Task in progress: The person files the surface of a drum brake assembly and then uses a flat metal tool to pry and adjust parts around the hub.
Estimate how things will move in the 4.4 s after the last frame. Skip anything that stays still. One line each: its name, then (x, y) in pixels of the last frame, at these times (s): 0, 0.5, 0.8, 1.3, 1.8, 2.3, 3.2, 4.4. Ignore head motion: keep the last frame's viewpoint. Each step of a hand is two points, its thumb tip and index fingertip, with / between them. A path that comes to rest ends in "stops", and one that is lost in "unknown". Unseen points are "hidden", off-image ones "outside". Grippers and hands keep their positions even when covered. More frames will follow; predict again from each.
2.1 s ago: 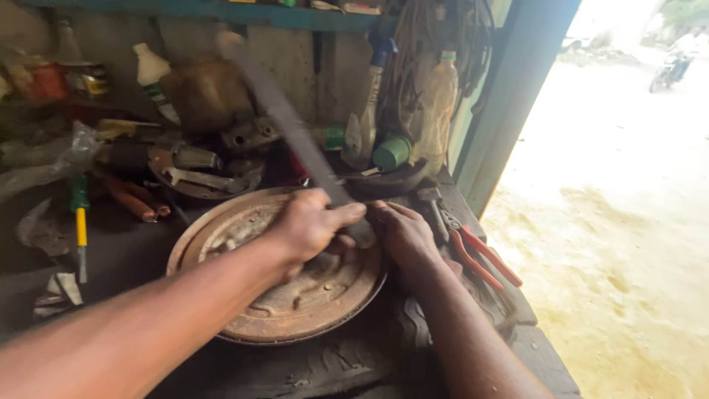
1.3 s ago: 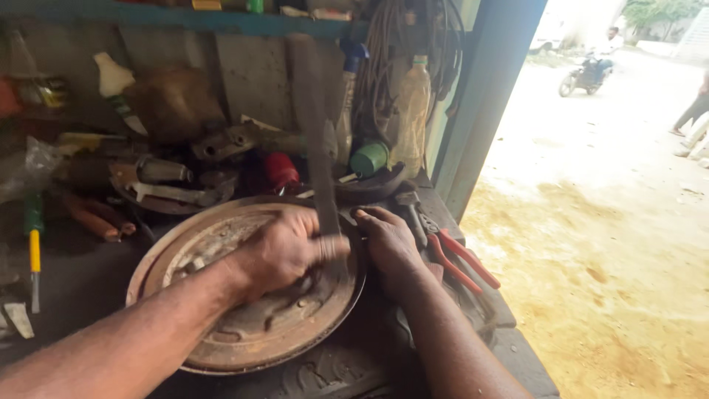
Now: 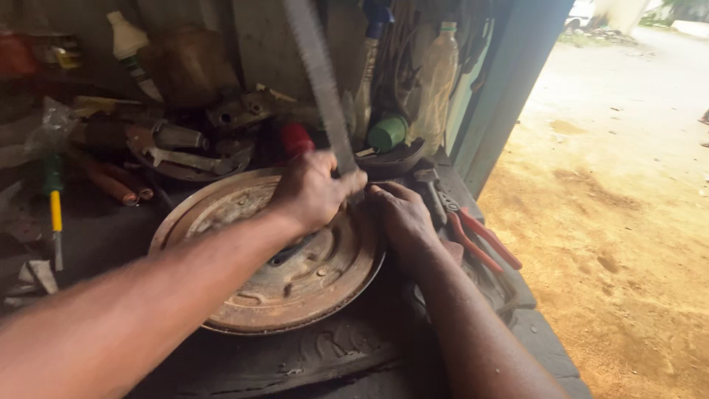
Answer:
long flat metal blade: (323, 89) (377, 115) (318, 91) (307, 85) (295, 80) (269, 81) (316, 89) (354, 118)
left hand: (366, 176)/(352, 177) (385, 190)/(366, 192) (353, 154)/(332, 172) (343, 157)/(328, 184) (327, 150)/(309, 162) (305, 143)/(288, 153) (350, 153)/(318, 180) (386, 195)/(385, 195)

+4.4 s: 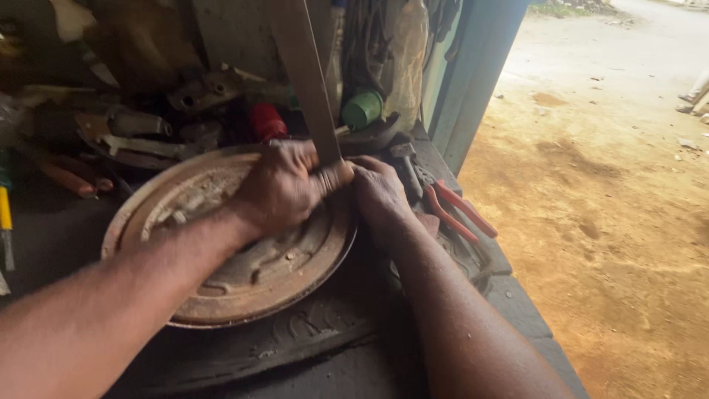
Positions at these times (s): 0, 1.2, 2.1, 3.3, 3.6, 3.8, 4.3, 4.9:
long flat metal blade: (310, 89) (321, 107) (331, 108) (341, 101) (242, 128) (277, 128) (269, 148) (257, 148)
left hand: (350, 169)/(350, 170) (356, 193)/(363, 192) (360, 214)/(354, 215) (367, 177)/(373, 170) (324, 253)/(327, 256) (326, 241)/(339, 228) (293, 263)/(306, 251) (292, 276)/(277, 288)

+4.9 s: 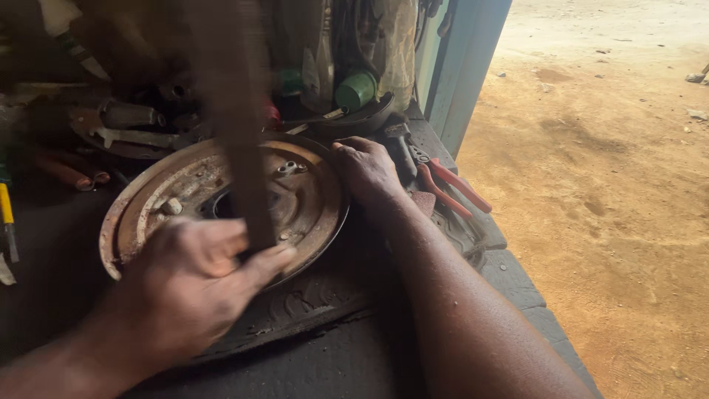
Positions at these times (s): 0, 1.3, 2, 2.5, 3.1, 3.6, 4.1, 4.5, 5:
long flat metal blade: (238, 133) (316, 97) (211, 75) (207, 77) (216, 72) (264, 75) (334, 83) (315, 82) (341, 77)
left hand: (280, 258)/(266, 271) (335, 185)/(339, 195) (252, 105)/(249, 120) (255, 106)/(248, 123) (249, 111)/(235, 131) (290, 123)/(266, 139) (326, 140)/(307, 146) (321, 131)/(290, 142) (337, 130)/(314, 139)

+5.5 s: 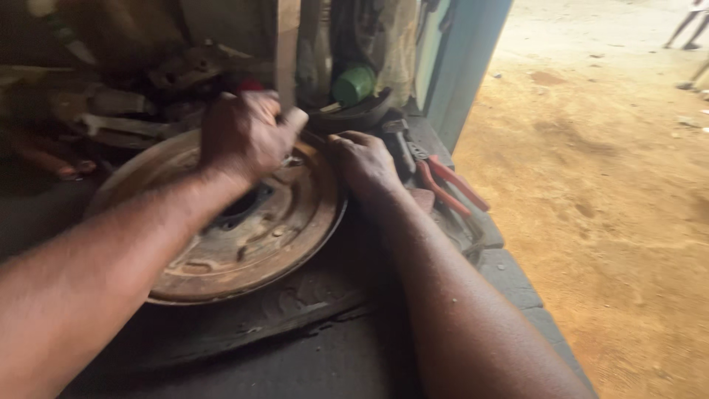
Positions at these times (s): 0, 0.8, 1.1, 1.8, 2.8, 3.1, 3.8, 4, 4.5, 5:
long flat metal blade: (287, 61) (231, 66) (323, 71) (276, 71) (288, 73) (324, 66) (218, 62) (245, 76) (280, 80) (299, 86)
left hand: (301, 114)/(270, 132) (266, 97)/(245, 129) (328, 126)/(311, 141) (296, 112)/(274, 142) (327, 123)/(304, 150) (326, 124)/(304, 139) (319, 109)/(286, 153) (328, 135)/(283, 171) (338, 144)/(317, 174) (341, 145)/(335, 161)
right hand: (330, 135)/(323, 138) (334, 138)/(329, 142) (333, 140)/(323, 144) (332, 137)/(326, 143) (336, 139)/(324, 143) (331, 137)/(322, 140) (349, 143)/(336, 127) (346, 139)/(337, 131) (350, 135)/(343, 130) (348, 135)/(343, 131)

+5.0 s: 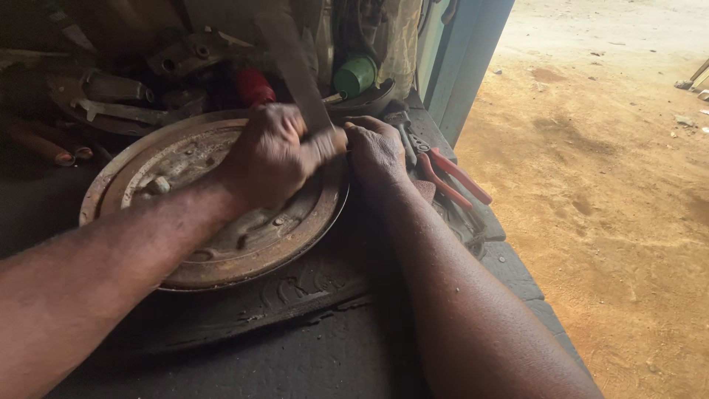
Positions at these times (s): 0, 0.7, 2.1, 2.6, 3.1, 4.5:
long flat metal blade: (297, 72) (240, 58) (268, 68) (180, 78) (229, 80) (195, 56)
left hand: (340, 133)/(333, 150) (303, 121)/(273, 157) (346, 160)/(290, 189) (296, 174)/(323, 152) (327, 199)/(323, 192) (273, 107)/(274, 121)

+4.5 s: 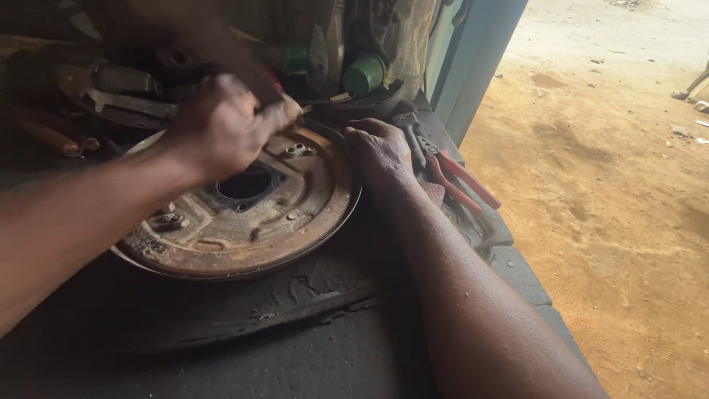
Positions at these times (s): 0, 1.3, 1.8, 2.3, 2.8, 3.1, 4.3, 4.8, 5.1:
long flat metal blade: (216, 50) (199, 56) (192, 69) (250, 40) (137, 49) outside (124, 91) (121, 69) (127, 78)
left hand: (291, 103)/(290, 117) (292, 127)/(242, 162) (336, 190)/(340, 175) (343, 138)/(315, 165) (280, 170)/(293, 181) (265, 111)/(239, 152) (107, 159)/(90, 180) (134, 94)/(140, 103) (148, 121)/(147, 132)
right hand: (349, 130)/(350, 127) (350, 126)/(348, 123) (353, 126)/(346, 126) (350, 119)/(340, 118) (347, 116)/(339, 121) (354, 114)/(341, 119) (406, 197)/(409, 175) (394, 126)/(412, 96) (384, 161)/(403, 151)

